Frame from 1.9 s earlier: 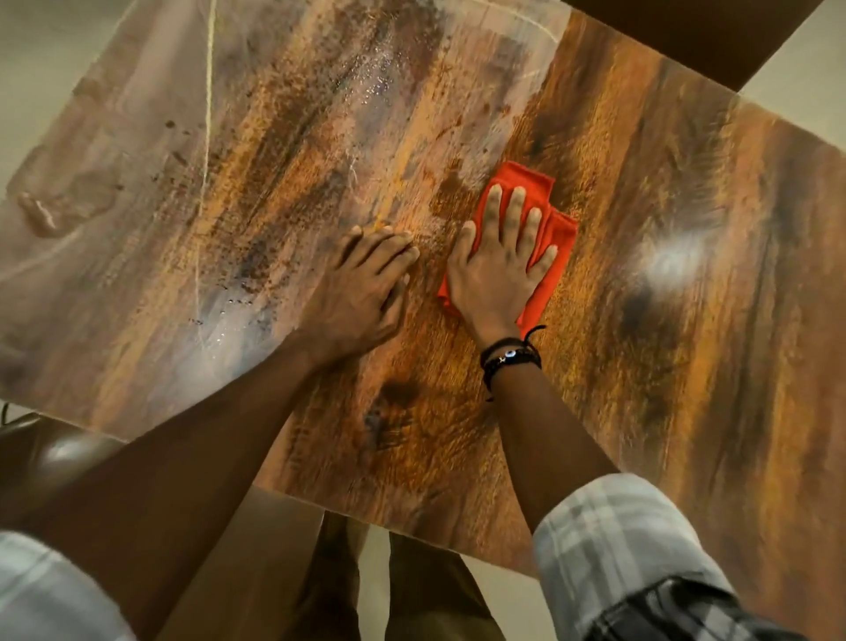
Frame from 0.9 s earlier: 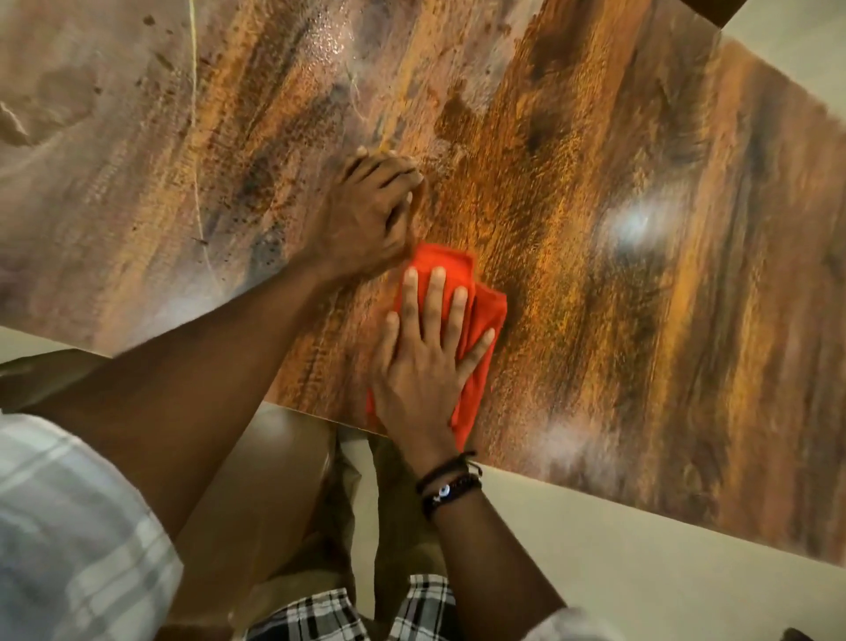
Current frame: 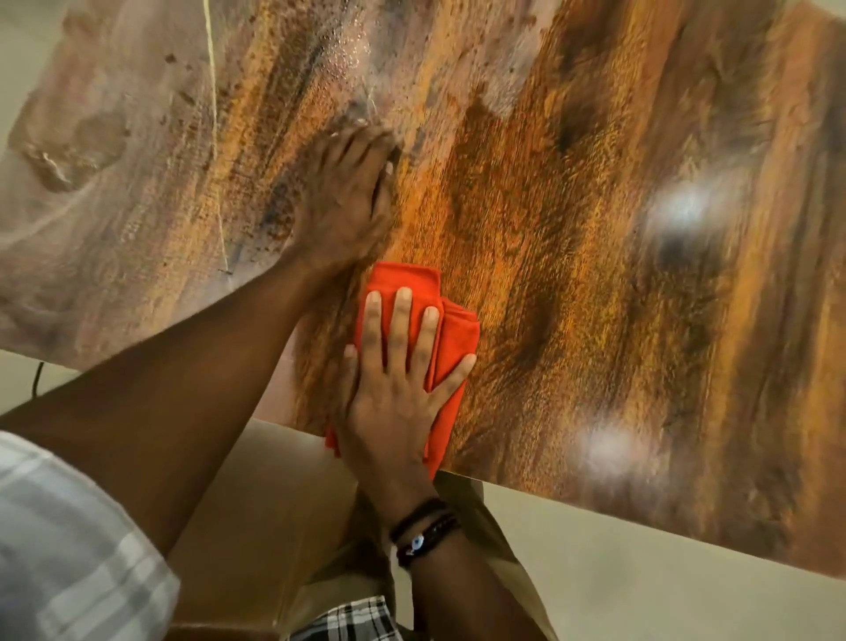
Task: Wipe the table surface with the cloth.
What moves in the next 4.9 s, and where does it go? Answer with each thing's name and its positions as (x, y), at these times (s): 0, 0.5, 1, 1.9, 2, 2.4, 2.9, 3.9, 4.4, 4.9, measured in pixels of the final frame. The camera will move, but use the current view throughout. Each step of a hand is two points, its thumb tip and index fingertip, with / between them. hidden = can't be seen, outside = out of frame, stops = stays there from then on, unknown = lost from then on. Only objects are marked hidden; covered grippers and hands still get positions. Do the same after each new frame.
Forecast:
red cloth: (407, 363) (519, 104) (453, 211) (472, 93) (479, 108) outside outside outside outside (449, 27)
left hand: (384, 170)/(385, 138) (388, 171)/(390, 133) (405, 81)/(399, 68) (415, 79)/(412, 31) (419, 69)/(412, 32) (450, 31)/outside (451, 28)/outside (447, 27)/outside (447, 26)/outside (371, 65)/(369, 48)
right hand: (357, 350)/(381, 301) (483, 83)/(517, 44) (408, 194)/(431, 147) (427, 77)/(447, 29) (434, 98)/(452, 47) outside outside outside outside (402, 14)/outside

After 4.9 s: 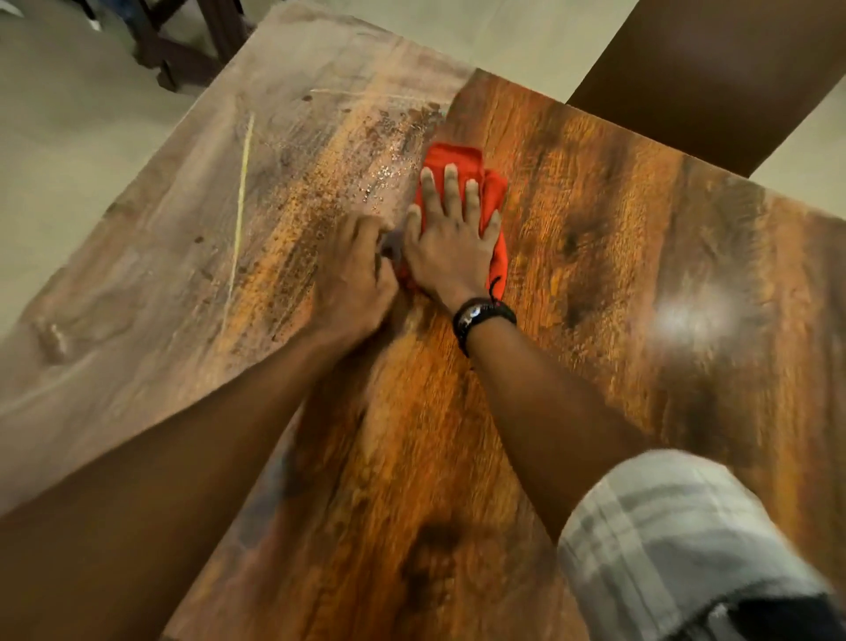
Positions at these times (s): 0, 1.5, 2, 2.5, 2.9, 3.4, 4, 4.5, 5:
red cloth: (459, 218) (437, 340) (422, 354) (311, 562) (383, 339) (251, 558) (376, 301) (321, 405) (440, 161)
left hand: (384, 256)/(383, 238) (342, 309)/(345, 266) (338, 332)/(331, 296) (249, 417)/(244, 358) (247, 417)/(244, 361) (202, 404)/(234, 357) (201, 399)/(228, 351) (249, 341)/(255, 311) (329, 258)/(329, 214)
right hand: (416, 210)/(431, 172) (397, 328)/(415, 281) (377, 349)/(402, 300) (245, 570)/(270, 493) (338, 330)/(362, 280) (181, 558)/(225, 485) (325, 293)/(357, 246) (266, 411)/(287, 348) (400, 146)/(421, 111)

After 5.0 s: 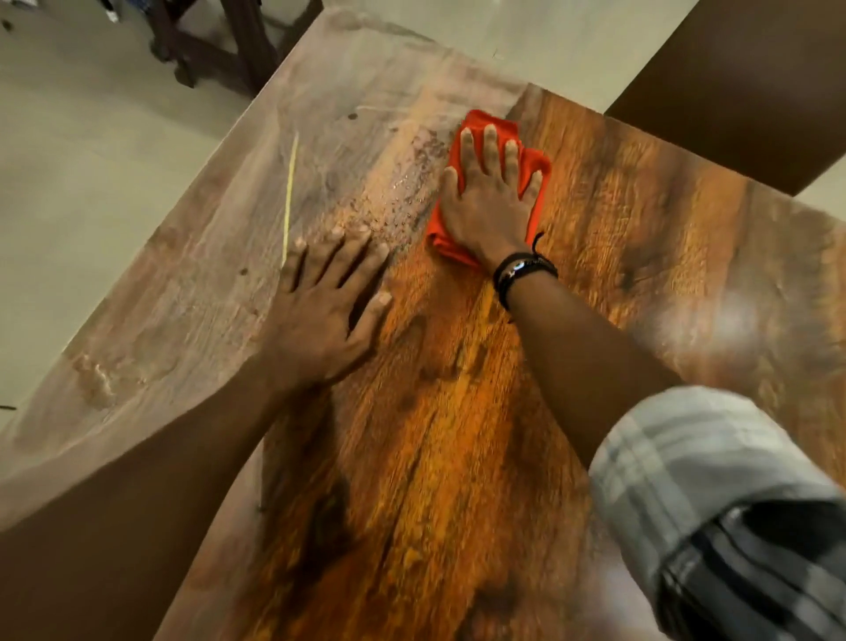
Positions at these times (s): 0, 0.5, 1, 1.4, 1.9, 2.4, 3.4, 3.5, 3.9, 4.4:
red cloth: (492, 185) (472, 199) (533, 113) (468, 95) (459, 147) (430, 183) (418, 235) (410, 244) (259, 545) (368, 337)
left hand: (380, 294)/(379, 244) (377, 289)/(372, 241) (363, 269)/(323, 216) (363, 268)/(325, 218) (358, 269)/(324, 218) (346, 258)/(318, 211) (224, 444)/(218, 379) (226, 446)/(218, 379) (157, 437)/(177, 378) (150, 430)/(174, 375)
right hand: (452, 170)/(473, 131) (425, 194)/(447, 152) (498, 85)/(528, 66) (427, 85)/(453, 52) (416, 131)/(438, 94) (380, 177)/(408, 132) (363, 230)/(386, 181) (355, 244)/(378, 194) (171, 585)/(183, 503) (321, 345)/(328, 284)

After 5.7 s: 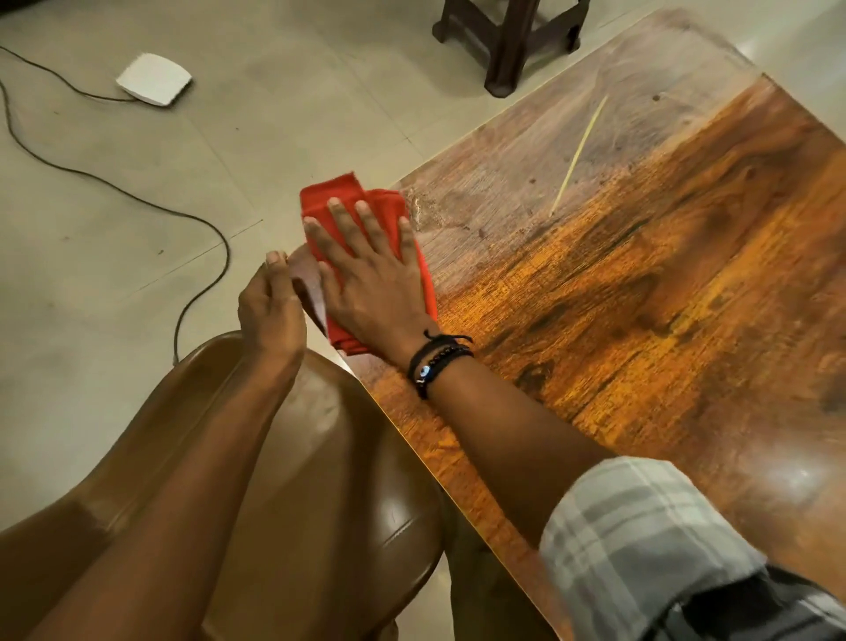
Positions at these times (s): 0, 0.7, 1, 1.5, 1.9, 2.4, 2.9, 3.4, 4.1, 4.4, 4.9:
red cloth: (366, 262) (386, 264) (419, 188) (440, 186) (467, 168) (633, 62) (560, 171) (687, 37) (821, 159) (717, 70) (677, 133)
left hand: (269, 251)/(301, 260) (277, 259)/(289, 252) (274, 261)/(296, 266) (278, 251)/(293, 274) (459, 167)/(427, 137) (487, 175)/(466, 142) (514, 158)/(476, 149) (609, 120)/(588, 86) stops
right hand: (325, 265)/(319, 217) (340, 271)/(333, 218) (382, 187)/(374, 143) (390, 188)/(398, 137) (451, 184)/(435, 147) (609, 59)/(618, 26) (535, 180)/(528, 137) (660, 26)/outside (796, 136)/(840, 116) (690, 49)/(714, 21) (637, 124)/(661, 86)

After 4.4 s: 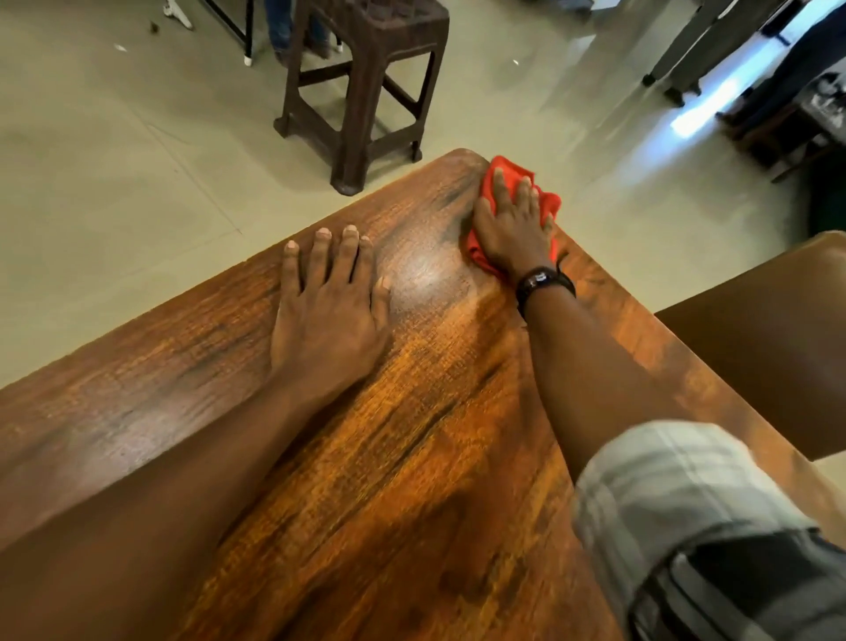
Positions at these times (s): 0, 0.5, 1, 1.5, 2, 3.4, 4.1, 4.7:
red cloth: (513, 218) (475, 291) (510, 215) (513, 229) (534, 447) outside outside outside
left hand: (384, 277)/(362, 230) (382, 278)/(363, 230) (382, 274)/(366, 225) (386, 278)/(370, 233) (407, 442)/(401, 410) outside outside outside
right hand: (483, 196)/(503, 170) (430, 280)/(454, 237) (476, 189)/(504, 171) (489, 219)/(499, 188) (478, 451)/(493, 392) outside outside outside

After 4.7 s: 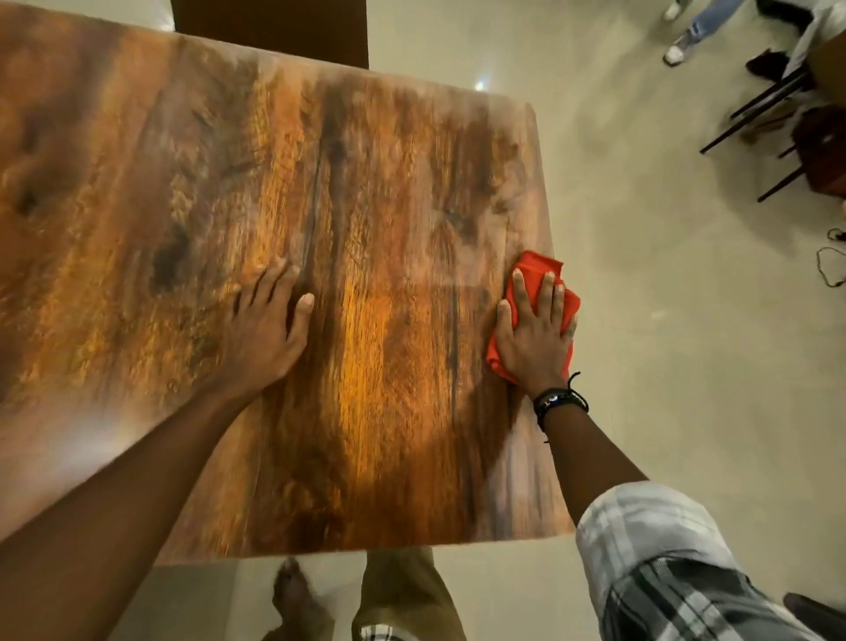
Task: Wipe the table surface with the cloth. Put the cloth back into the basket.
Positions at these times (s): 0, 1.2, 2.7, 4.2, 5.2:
red cloth: (534, 316) (399, 90) (441, 308) outside outside
left hand: (304, 295)/(292, 269) (274, 198)/(252, 167) (315, 363)/(310, 327) outside unknown
right hand: (506, 309)/(524, 276) (371, 78)/(378, 55) (400, 319)/(409, 277) outside outside

